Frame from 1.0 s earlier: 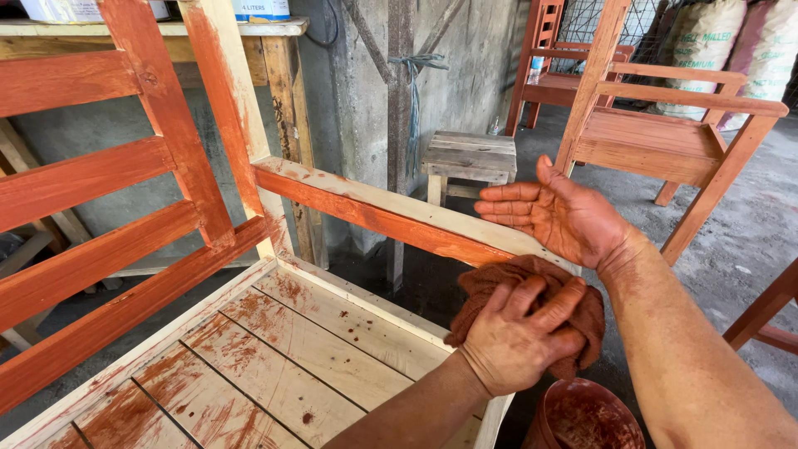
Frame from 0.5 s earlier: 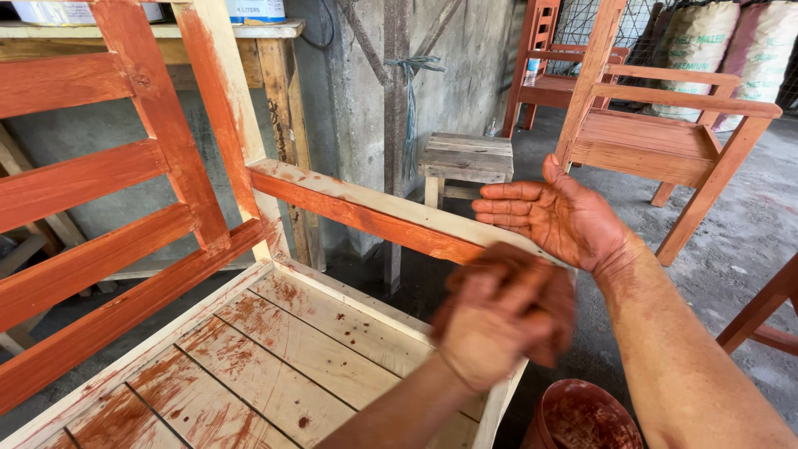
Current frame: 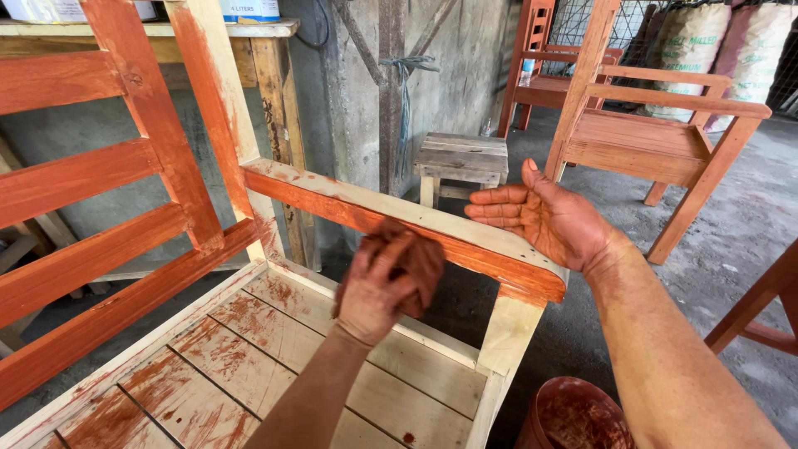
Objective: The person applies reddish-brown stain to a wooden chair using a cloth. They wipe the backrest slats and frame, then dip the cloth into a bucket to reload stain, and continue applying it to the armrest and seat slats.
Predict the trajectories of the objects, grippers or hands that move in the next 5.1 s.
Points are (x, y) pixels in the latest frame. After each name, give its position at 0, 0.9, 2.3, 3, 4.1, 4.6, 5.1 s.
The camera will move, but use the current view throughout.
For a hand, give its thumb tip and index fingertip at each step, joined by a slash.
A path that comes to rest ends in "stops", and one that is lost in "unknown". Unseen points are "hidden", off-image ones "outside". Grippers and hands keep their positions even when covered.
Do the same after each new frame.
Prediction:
reddish-brown staining cloth: (399, 268) (455, 295) (488, 313) (505, 334) (496, 289) (427, 277) (444, 241)
left hand: (417, 295)/(427, 284) (455, 321)/(460, 313) (509, 341)/(515, 321) (513, 360)/(522, 335) (508, 323)/(501, 290) (438, 295)/(438, 274) (504, 272)/(490, 225)
right hand: (532, 160)/(477, 199) (518, 169)/(474, 206) (511, 173)/(473, 209) (513, 172)/(474, 207) (507, 173)/(472, 209) (520, 173)/(476, 210) (546, 159)/(505, 168)

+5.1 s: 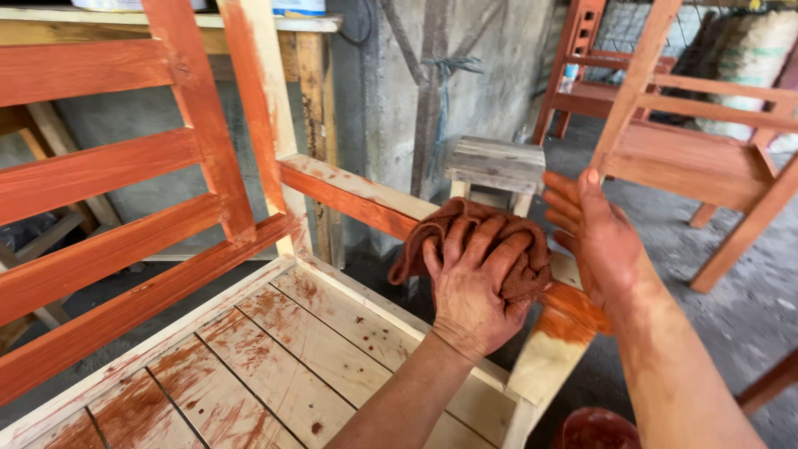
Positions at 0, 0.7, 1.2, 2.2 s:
reddish-brown staining cloth: (476, 249) (422, 223) (360, 211) (312, 196)
left hand: (539, 287)/(527, 236) (467, 183)/(432, 166) (387, 175)/(372, 171) (333, 131)/(304, 131)
right hand: (593, 171)/(545, 176) (532, 173)/(495, 182) (477, 180)/(448, 194) (498, 178)/(457, 195)

